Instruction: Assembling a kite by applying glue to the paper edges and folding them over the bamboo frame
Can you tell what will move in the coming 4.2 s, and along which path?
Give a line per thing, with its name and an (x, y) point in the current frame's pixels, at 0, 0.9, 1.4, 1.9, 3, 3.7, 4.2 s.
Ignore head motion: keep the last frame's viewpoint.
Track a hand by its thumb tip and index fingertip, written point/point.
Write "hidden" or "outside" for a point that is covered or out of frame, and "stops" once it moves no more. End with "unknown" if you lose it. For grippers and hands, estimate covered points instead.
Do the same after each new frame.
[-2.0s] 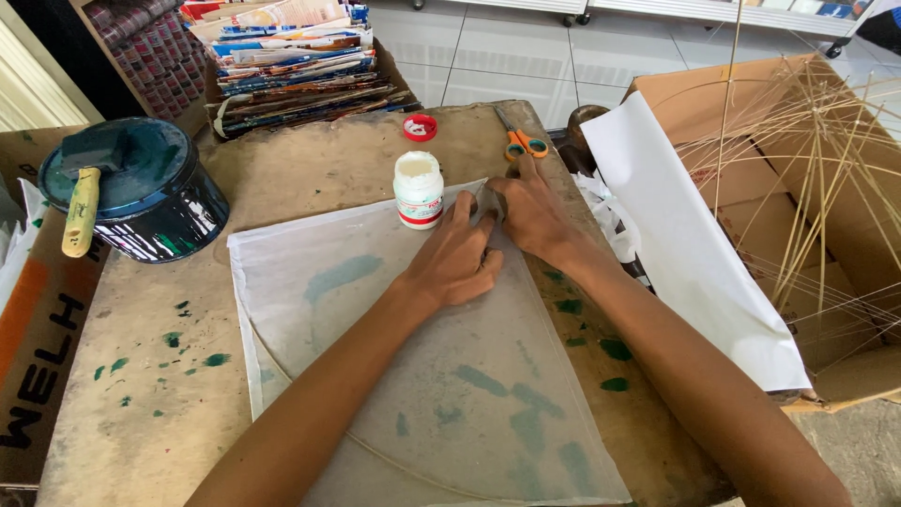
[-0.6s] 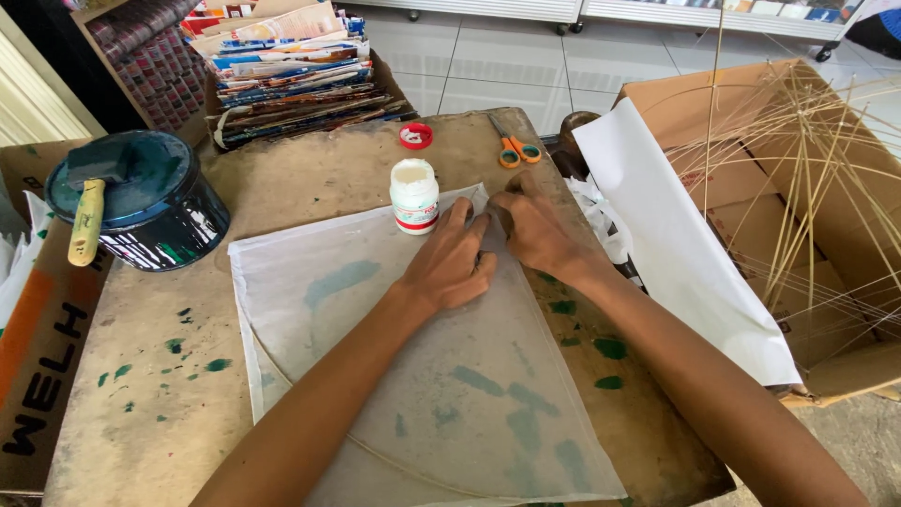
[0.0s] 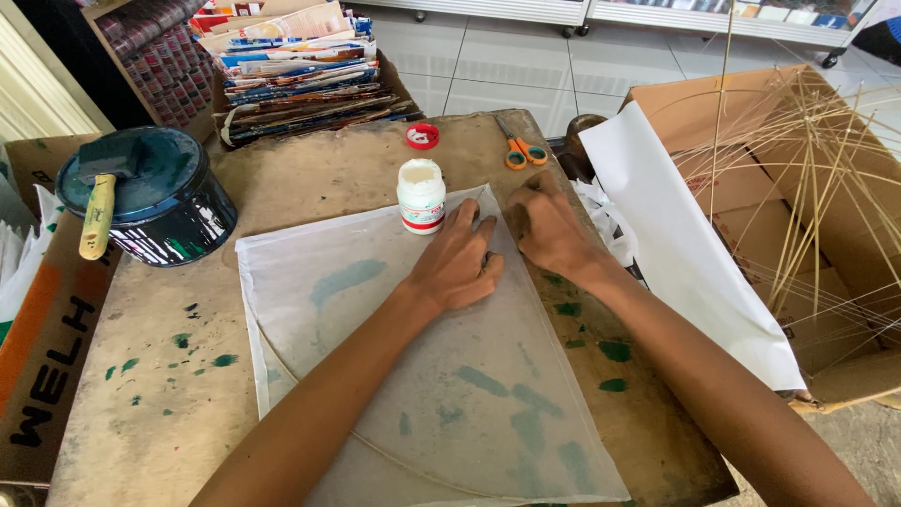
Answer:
left hand: (490, 260)/(492, 223) (440, 227)/(387, 166) (434, 229)/(389, 173) (437, 228)/(394, 174) (459, 260)/(482, 235) (479, 262)/(492, 230) (479, 262)/(493, 228)
right hand: (530, 229)/(507, 203) (402, 219)/(402, 184) (402, 224)/(416, 206) (402, 224)/(424, 212) (534, 236)/(509, 216) (525, 227)/(503, 205) (524, 224)/(503, 196)

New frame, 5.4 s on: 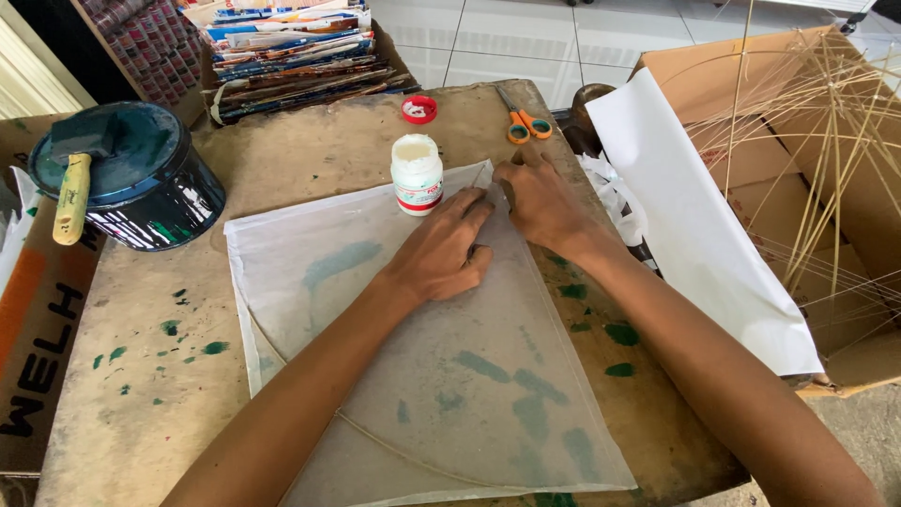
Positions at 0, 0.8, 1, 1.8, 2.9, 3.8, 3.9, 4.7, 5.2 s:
left hand: (479, 246)/(496, 206) (484, 246)/(495, 209) (483, 245)/(496, 209) (495, 272)/(504, 223) (494, 274)/(502, 224) (494, 276)/(501, 225) (494, 276)/(501, 227) (496, 273)/(504, 247) (494, 272)/(503, 247)
right hand: (522, 200)/(497, 179) (532, 212)/(503, 195) (533, 221)/(504, 199) (541, 237)/(511, 213) (546, 254)/(515, 226) (556, 269)/(524, 236) (570, 262)/(533, 218) (520, 202)/(498, 177) (518, 193)/(497, 170)

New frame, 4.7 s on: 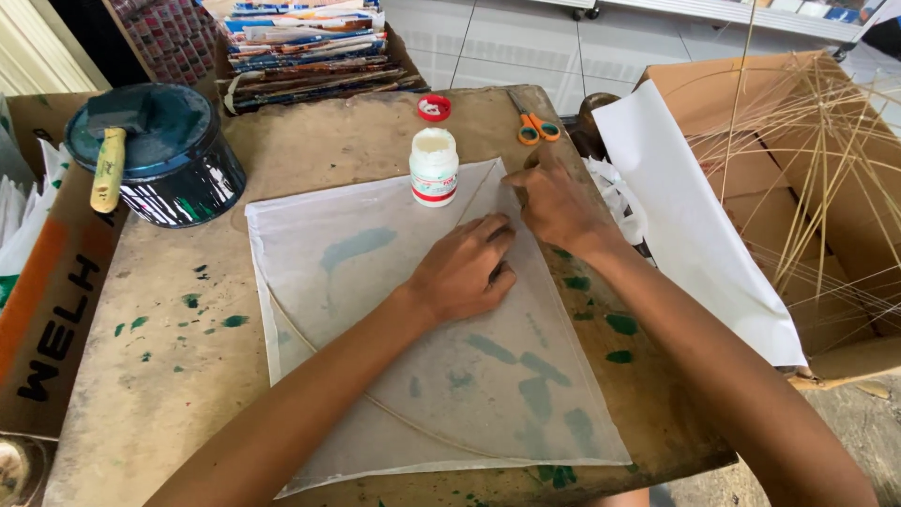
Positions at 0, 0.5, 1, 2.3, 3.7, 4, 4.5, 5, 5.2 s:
left hand: (506, 264)/(514, 241) (504, 264)/(513, 241) (503, 267)/(516, 241) (441, 200)/(403, 155) (445, 203)/(401, 156) (445, 200)/(411, 156) (470, 227)/(478, 201) (507, 268)/(527, 236) (509, 272)/(522, 236)
right hand: (529, 201)/(509, 176) (526, 193)/(506, 170) (536, 169)/(508, 150) (417, 198)/(435, 178) (486, 180)/(482, 134) (556, 227)/(534, 200) (563, 245)/(536, 216) (570, 255)/(541, 228) (570, 258)/(540, 225)

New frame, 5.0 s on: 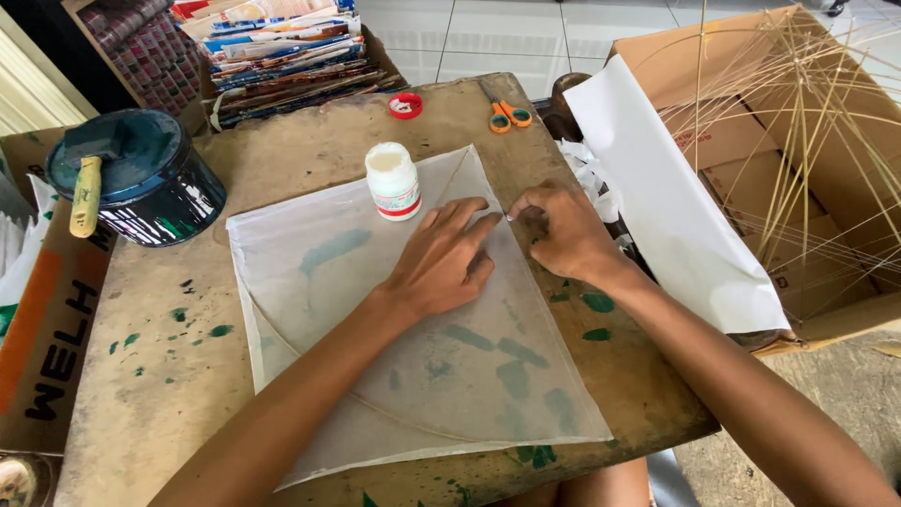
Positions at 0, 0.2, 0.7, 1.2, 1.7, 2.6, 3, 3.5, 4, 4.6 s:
left hand: (480, 256)/(497, 223) (482, 260)/(493, 224) (483, 262)/(491, 226) (484, 262)/(493, 228) (485, 262)/(492, 228) (485, 263)/(490, 228) (485, 270)/(491, 233) (489, 283)/(495, 244) (491, 291)/(496, 253) (495, 304)/(500, 266)
right hand: (542, 238)/(512, 214) (540, 240)/(509, 210) (535, 240)/(507, 206) (537, 236)/(504, 214) (535, 235)/(506, 214) (530, 242)/(502, 218) (536, 254)/(509, 223) (537, 267)/(510, 234) (547, 273)/(514, 247) (557, 291)/(521, 263)

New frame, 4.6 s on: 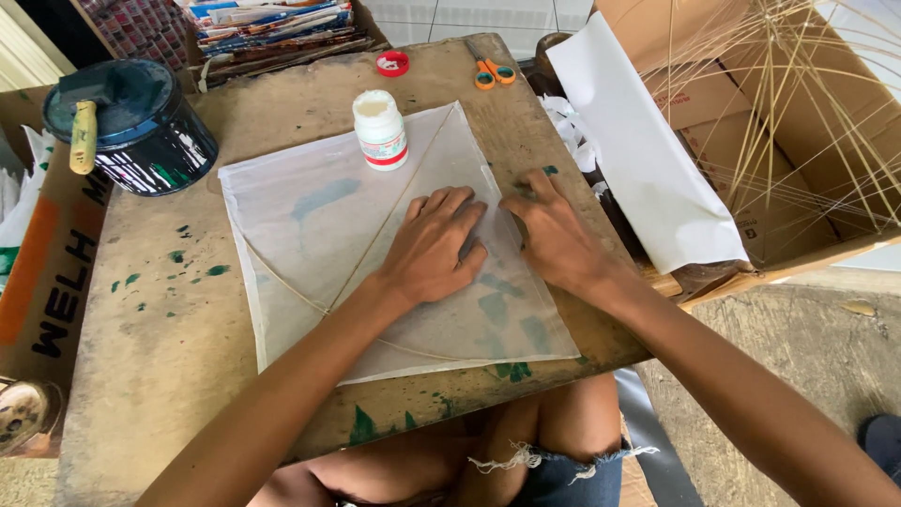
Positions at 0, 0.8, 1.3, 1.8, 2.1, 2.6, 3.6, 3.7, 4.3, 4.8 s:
left hand: (478, 244)/(483, 210) (479, 254)/(489, 223) (479, 259)/(496, 228) (478, 257)/(494, 228) (479, 255)/(494, 229) (476, 257)/(493, 230) (393, 150)/(365, 129) (396, 158)/(367, 125) (384, 162)/(367, 130) (382, 165)/(367, 129)
right hand: (537, 234)/(503, 208) (538, 234)/(511, 219) (519, 193)/(485, 171) (521, 194)/(486, 179) (519, 194)/(485, 171) (510, 172)/(486, 143) (369, 146)/(374, 119) (371, 162)/(375, 131) (368, 166)/(384, 152) (370, 162)/(380, 143)

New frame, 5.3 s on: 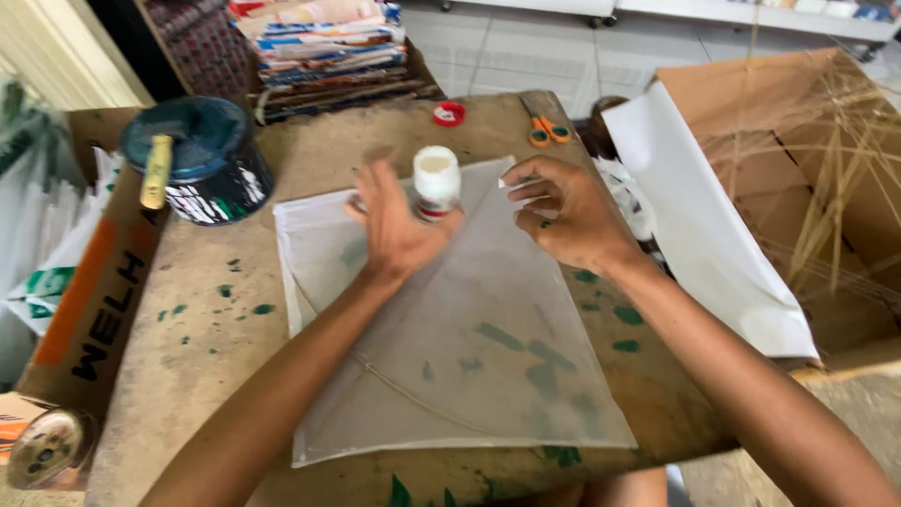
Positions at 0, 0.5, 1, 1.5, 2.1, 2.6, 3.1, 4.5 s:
left hand: (462, 212)/(395, 165) (452, 223)/(402, 176) (445, 217)/(401, 175) (440, 223)/(411, 185) (544, 322)/(547, 269) (554, 328)/(549, 270) (556, 327)/(548, 275) (561, 330)/(546, 275)
right hand: (527, 222)/(505, 183) (505, 210)/(485, 171) (479, 196)/(450, 154) (495, 204)/(480, 163) (601, 297)/(571, 273) (593, 288)/(561, 268) (589, 289)/(559, 275) (591, 299)/(556, 282)

